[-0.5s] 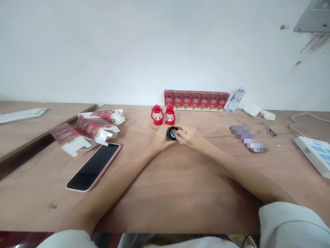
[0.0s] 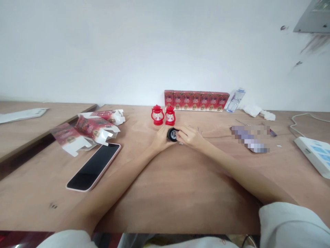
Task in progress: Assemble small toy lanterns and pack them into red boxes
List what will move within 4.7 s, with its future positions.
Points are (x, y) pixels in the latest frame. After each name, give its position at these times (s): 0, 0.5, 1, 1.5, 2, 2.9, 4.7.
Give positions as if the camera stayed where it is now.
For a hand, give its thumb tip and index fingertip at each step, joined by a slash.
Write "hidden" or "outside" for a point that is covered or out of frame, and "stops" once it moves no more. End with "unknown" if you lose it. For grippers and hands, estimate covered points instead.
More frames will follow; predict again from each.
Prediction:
black toy lantern: (172, 134) (172, 134) (172, 134) (172, 135) (173, 135) (172, 135) (149, 117)
left hand: (178, 139)/(175, 128) (178, 140)/(175, 129) (178, 139)/(175, 128) (178, 139)/(174, 129) (178, 139)/(175, 130) (179, 140)/(175, 130) (159, 123)/(161, 121)
right hand: (177, 134)/(176, 136) (176, 135)/(176, 136) (176, 135)/(176, 136) (177, 135)/(176, 136) (176, 136)/(177, 137) (177, 136)/(176, 137) (199, 143)/(203, 146)

